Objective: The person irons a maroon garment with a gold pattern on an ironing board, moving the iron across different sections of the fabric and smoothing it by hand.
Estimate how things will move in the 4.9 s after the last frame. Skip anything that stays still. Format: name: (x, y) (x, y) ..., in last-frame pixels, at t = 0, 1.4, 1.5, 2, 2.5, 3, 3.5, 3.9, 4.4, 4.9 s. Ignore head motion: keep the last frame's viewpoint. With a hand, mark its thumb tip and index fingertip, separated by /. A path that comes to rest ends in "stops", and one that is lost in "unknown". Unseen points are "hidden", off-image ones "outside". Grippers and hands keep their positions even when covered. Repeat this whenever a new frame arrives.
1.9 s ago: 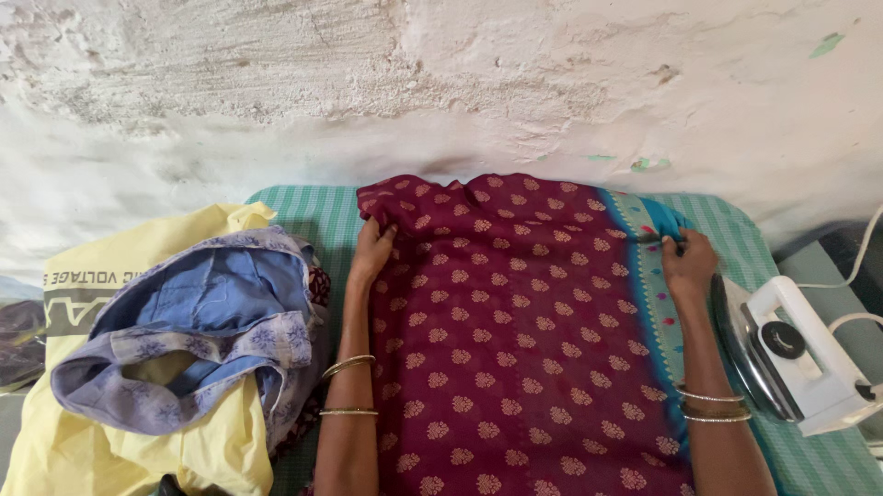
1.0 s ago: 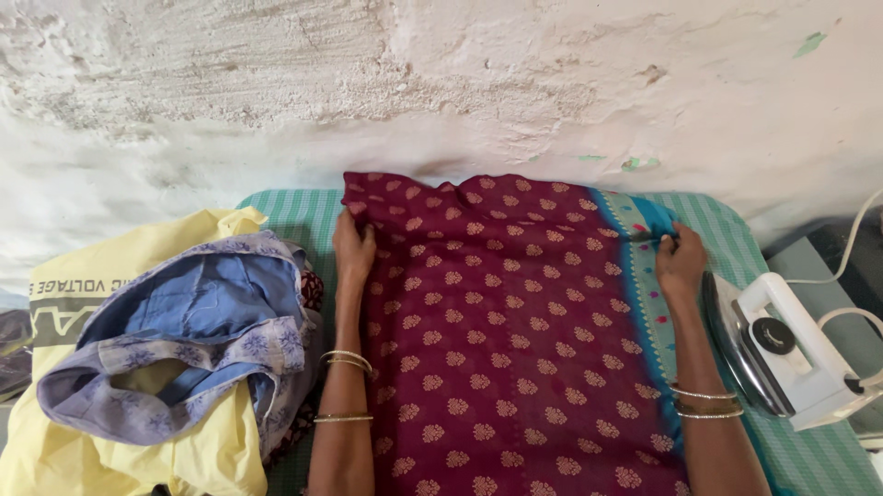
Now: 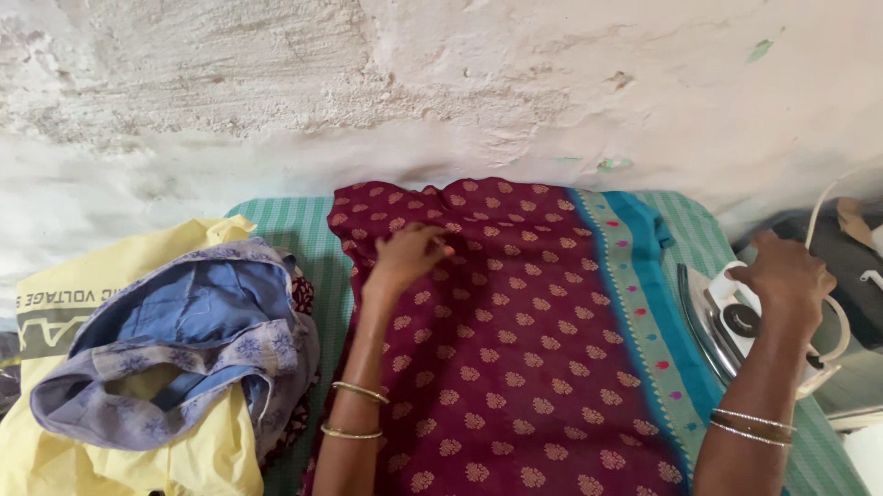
white and steel electric iron: (749, 328) (528, 349) (515, 353) (506, 343) (463, 335) (430, 412) (421, 357) (396, 420) (392, 346) (376, 433)
left hand: (454, 251)/(441, 230) (350, 294)/(322, 250) (349, 294)/(323, 248) (341, 301)/(328, 249) (335, 300)/(336, 274) (333, 298)/(334, 289) (341, 296)/(333, 288) (334, 294)/(336, 289) (338, 264)/(334, 292) (336, 257)/(332, 292)
right hand: (731, 272)/(761, 244) (510, 336)/(509, 309) (504, 343)/(503, 319) (509, 327)/(493, 308) (459, 328)/(453, 294) (426, 414)/(404, 374) (414, 345)/(408, 315) (387, 428)/(370, 387) (375, 334)/(375, 301) (359, 441)/(345, 403)

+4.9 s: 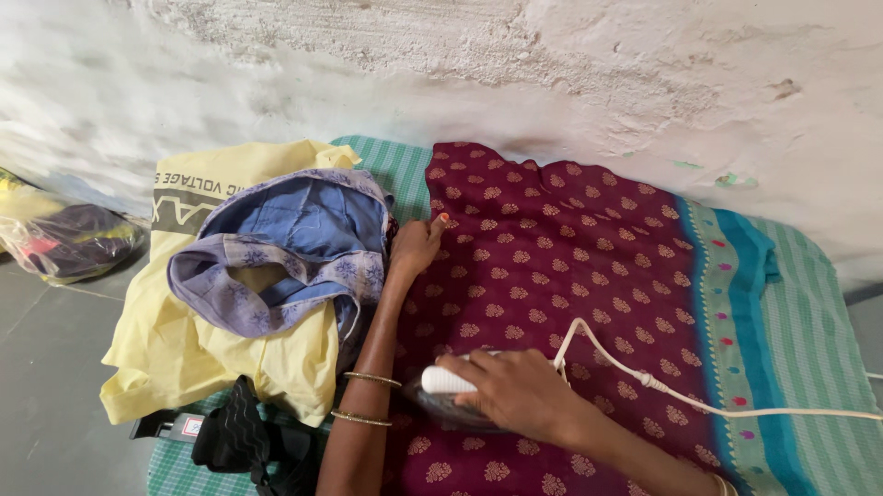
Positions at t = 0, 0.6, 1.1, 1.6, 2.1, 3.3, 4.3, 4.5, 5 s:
white and steel electric iron: (473, 390) (473, 294) (485, 247) (479, 266) (460, 380) (582, 311) (657, 335) (652, 354) (713, 342)
left hand: (445, 213)/(429, 246) (444, 199)/(426, 183) (442, 195)/(422, 181) (444, 190)/(428, 172) (445, 192)/(431, 175) (489, 256)/(461, 222) (485, 253)/(455, 219) (485, 253)/(455, 219) (475, 269)/(438, 218)
right hand: (455, 392)/(444, 354) (458, 291)/(453, 263) (463, 219)/(468, 207) (469, 235)/(473, 230) (440, 378)/(441, 337) (574, 290)/(576, 261) (651, 306)/(661, 282) (648, 326)/(656, 297) (715, 311)/(730, 285)

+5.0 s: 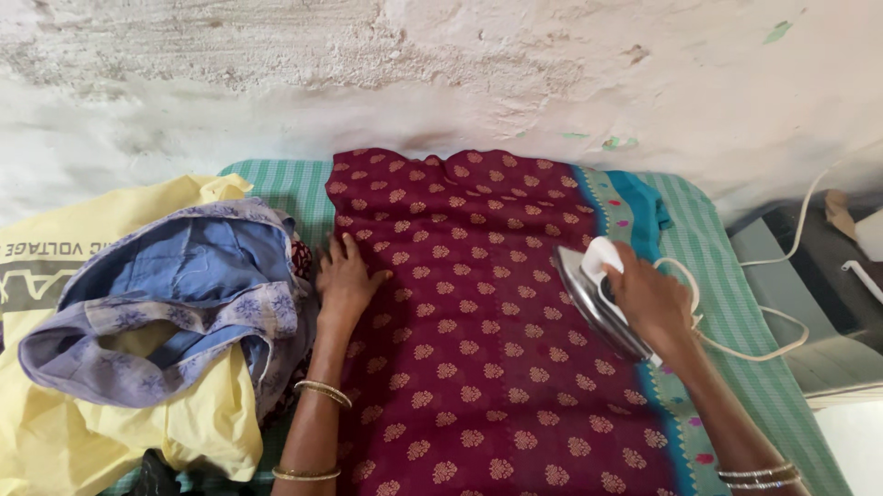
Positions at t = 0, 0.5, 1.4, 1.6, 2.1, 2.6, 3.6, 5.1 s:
white and steel electric iron: (611, 299) (625, 320) (666, 353) (671, 324) (684, 295) (695, 330) (599, 360) (436, 387)
left hand: (391, 276)/(342, 231) (379, 272)/(332, 230) (371, 271)/(329, 233) (371, 272)/(330, 234) (369, 272)/(328, 234) (368, 272)/(326, 235) (361, 275)/(327, 234) (346, 272)/(334, 243)
right hand: (607, 270)/(616, 244) (621, 289)/(630, 267) (664, 327)/(667, 300) (675, 302)/(675, 276) (687, 262)/(703, 254) (700, 299)/(716, 284) (601, 347)/(602, 312) (427, 382)/(423, 341)

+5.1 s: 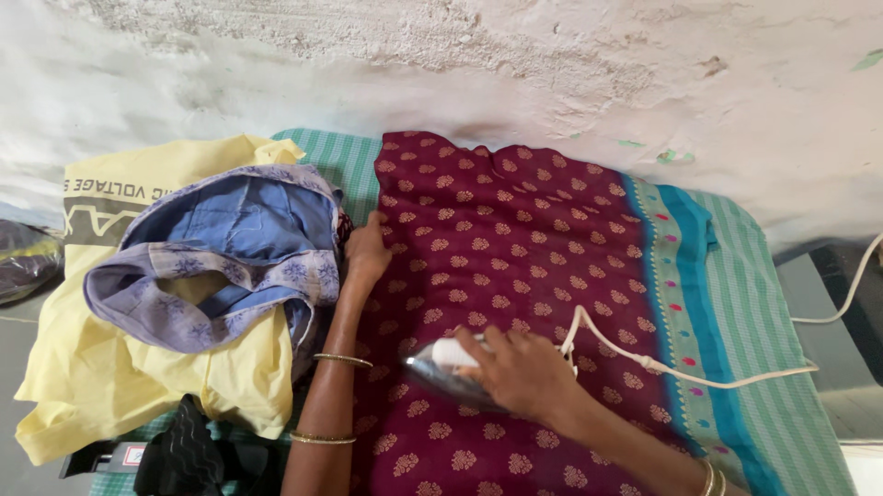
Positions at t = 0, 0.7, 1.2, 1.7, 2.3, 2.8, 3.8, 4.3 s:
white and steel electric iron: (476, 372) (460, 293) (444, 355) (483, 340) (496, 324) (482, 337) (445, 358) (436, 294)
left hand: (390, 249)/(381, 218) (389, 240)/(387, 234) (388, 237)/(386, 232) (393, 223)/(385, 230) (393, 220)/(383, 230) (394, 220)/(383, 232) (400, 216)/(384, 230) (388, 207)/(387, 221)
right hand: (468, 366)/(467, 326) (439, 271)/(453, 243) (424, 353)/(419, 313) (472, 340)/(463, 304) (490, 306)/(494, 274) (469, 323)/(471, 294) (417, 362)/(415, 318) (417, 287)/(416, 256)

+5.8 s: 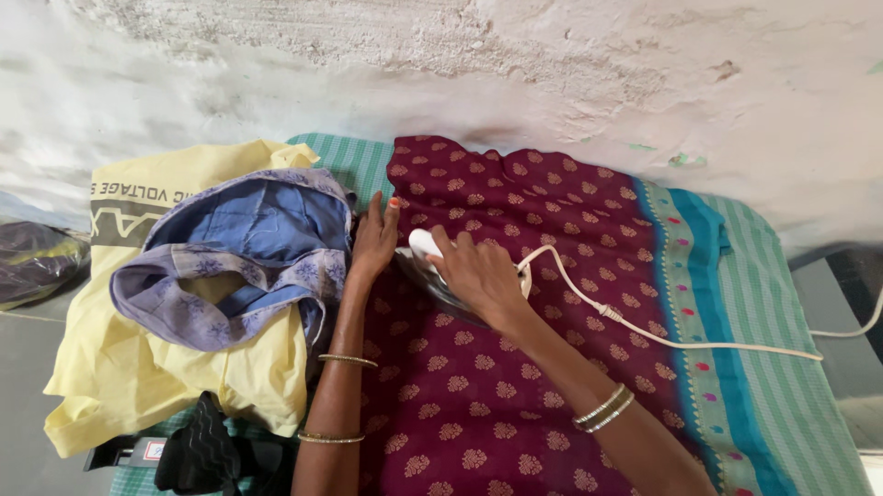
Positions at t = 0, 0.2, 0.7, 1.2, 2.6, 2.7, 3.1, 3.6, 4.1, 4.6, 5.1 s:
white and steel electric iron: (454, 278) (455, 301) (495, 349) (546, 302) (583, 322) (575, 349) (594, 339) (583, 371) (606, 340) (596, 379) (617, 329)
left hand: (393, 203)/(375, 192) (393, 204)/(376, 191) (393, 205)/(378, 193) (396, 209)/(380, 196) (408, 263)/(392, 215) stops
right hand: (429, 255)/(442, 228) (436, 286)/(443, 253) (491, 338)/(487, 306) (536, 280)/(550, 252) (579, 303)/(595, 276) (575, 334)/(587, 296) (589, 326)/(600, 291) (582, 355)/(589, 318) (601, 319)/(614, 289) (593, 368)/(599, 331) (615, 311)/(625, 279)

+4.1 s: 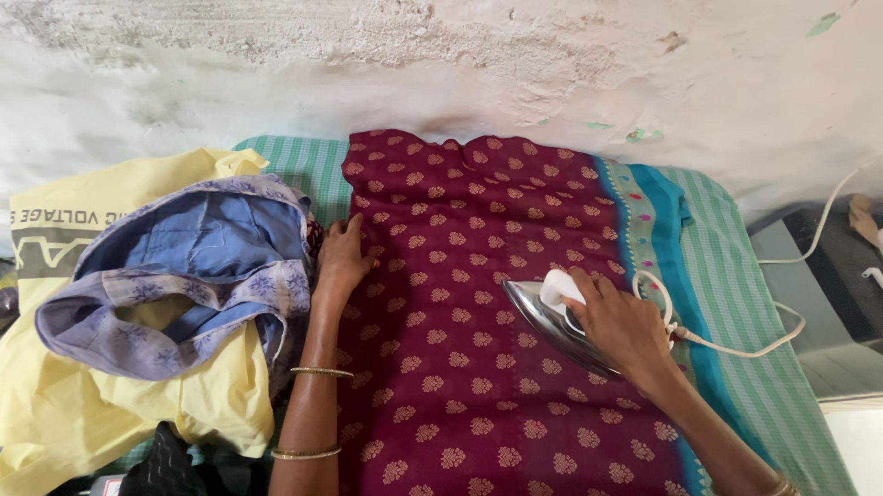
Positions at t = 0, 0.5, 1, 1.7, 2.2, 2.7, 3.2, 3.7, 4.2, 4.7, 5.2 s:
white and steel electric iron: (574, 321) (567, 360) (584, 308) (590, 286) (582, 291) (581, 293) (600, 265) (585, 296) (530, 365) (492, 375) (459, 352)
right hand: (568, 300)/(579, 269) (564, 349)/(567, 312) (581, 291)/(589, 259) (581, 265)/(594, 242) (577, 268)/(588, 246) (574, 269)/(587, 244) (594, 234)/(613, 221) (582, 269)/(598, 248) (529, 358)/(526, 318) (489, 377)/(485, 334) (449, 342)/(451, 305)

